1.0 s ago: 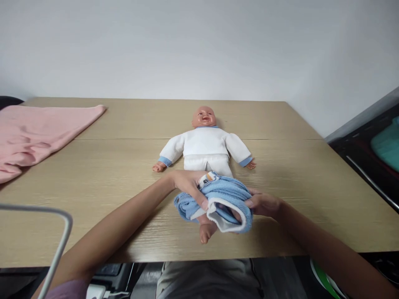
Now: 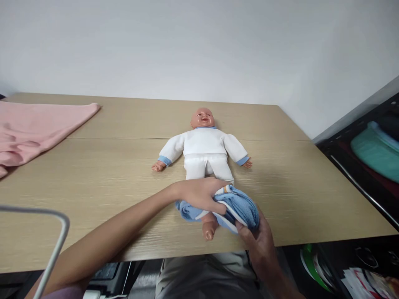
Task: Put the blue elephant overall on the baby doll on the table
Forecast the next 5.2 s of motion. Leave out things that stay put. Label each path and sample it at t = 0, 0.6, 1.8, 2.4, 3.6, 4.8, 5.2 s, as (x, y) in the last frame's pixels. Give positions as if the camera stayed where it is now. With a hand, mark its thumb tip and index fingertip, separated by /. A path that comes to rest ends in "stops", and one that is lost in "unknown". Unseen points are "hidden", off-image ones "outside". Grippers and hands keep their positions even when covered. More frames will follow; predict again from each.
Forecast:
blue elephant overall: (232, 206) (233, 225) (231, 206) (230, 204) (226, 195) (217, 198) (212, 195)
left hand: (227, 214)/(226, 202) (225, 212)/(232, 200) (228, 209)/(230, 196) (222, 213)/(225, 193) (220, 209)/(224, 191) (204, 202)/(203, 186) (187, 206)/(192, 195)
right hand: (234, 220)/(236, 198) (232, 240)/(235, 235) (247, 216)/(243, 204) (241, 213)/(245, 199) unknown

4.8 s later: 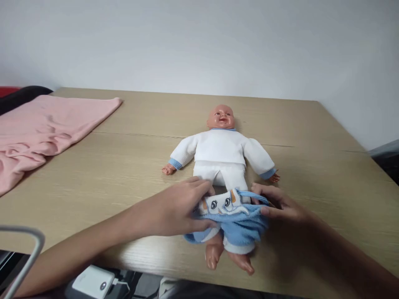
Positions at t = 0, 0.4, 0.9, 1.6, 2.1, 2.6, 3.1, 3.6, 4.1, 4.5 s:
blue elephant overall: (229, 220) (224, 215) (223, 199) (221, 188) (223, 177) (222, 174) (220, 174) (221, 174) (220, 174) (223, 172)
baby doll: (220, 164) (220, 164) (220, 164) (220, 158) stops
left hand: (214, 223)/(214, 202) (194, 223)/(201, 212) (194, 187)/(199, 182) (202, 168)/(198, 167) (204, 153)/(198, 158) (205, 150)/(198, 154) (197, 153)/(195, 158) (197, 145)/(194, 154) (196, 157)/(194, 160) (195, 150)/(192, 152)
right hand: (260, 211)/(257, 209) (247, 204)/(252, 200) (246, 184)/(252, 183) (243, 165)/(243, 171) (244, 160)/(245, 166) (238, 154)/(244, 161) (249, 156)/(247, 161) (251, 155)/(250, 161) (248, 158)/(245, 161) (251, 153)/(251, 158)

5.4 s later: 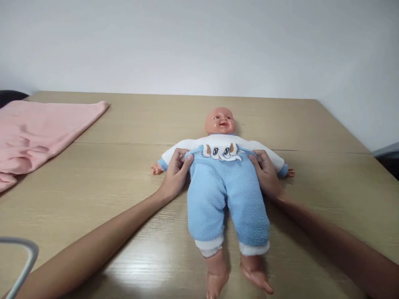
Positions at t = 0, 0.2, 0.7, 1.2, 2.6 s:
left hand: (195, 155)/(190, 159) (192, 153)/(190, 158) (190, 158)/(188, 158) (191, 159)/(191, 158) (183, 146)/(185, 151)
right hand: (248, 153)/(249, 157) (248, 156)/(249, 158) (193, 141)/(190, 141) (188, 152)/(181, 153) (198, 148)/(209, 148)

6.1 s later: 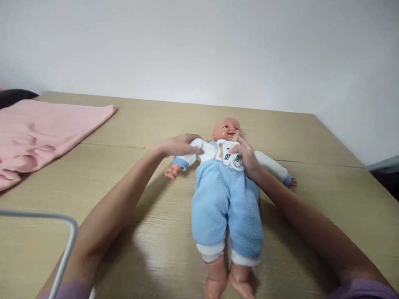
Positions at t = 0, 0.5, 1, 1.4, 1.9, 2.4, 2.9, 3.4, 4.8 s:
left hand: (205, 154)/(203, 148) (201, 158)/(206, 148) (197, 165)/(202, 148) (189, 163)/(192, 141) (252, 160)/(250, 157) (268, 163)/(264, 164) (266, 161)/(262, 159) (257, 160)/(255, 158) (244, 145)/(240, 149)
right hand: (228, 150)/(236, 147) (226, 153)/(235, 152) (251, 164)/(252, 157) (274, 182)/(276, 169) (283, 166)/(286, 157) (259, 163)/(270, 158) (257, 181)/(253, 169) (264, 164)/(261, 170) unknown

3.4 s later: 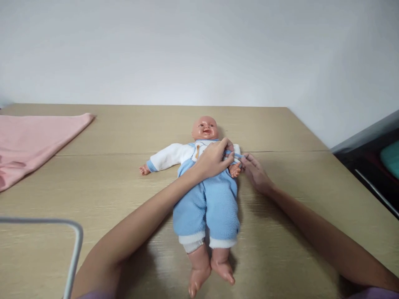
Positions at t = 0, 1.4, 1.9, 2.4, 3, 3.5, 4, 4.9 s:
left hand: (233, 154)/(232, 152) (222, 142)/(218, 145) (220, 141)/(217, 144) (217, 143)/(216, 145) (220, 143)/(218, 145) (220, 143)/(218, 146) (222, 144)/(219, 146) (218, 145)/(218, 143)

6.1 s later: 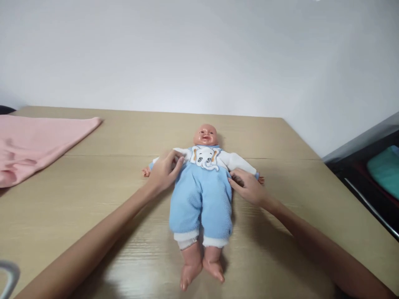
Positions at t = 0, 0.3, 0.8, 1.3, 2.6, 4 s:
left hand: (185, 159)/(183, 162) (183, 168)/(183, 170) (182, 169)/(181, 174) (183, 168)/(180, 169) (235, 173)/(244, 161) unknown
right hand: (228, 179)/(229, 182) (227, 178)/(229, 179) (230, 176)/(233, 180) (226, 180)/(232, 175) (250, 183)/(256, 172) (229, 185)/(226, 174)

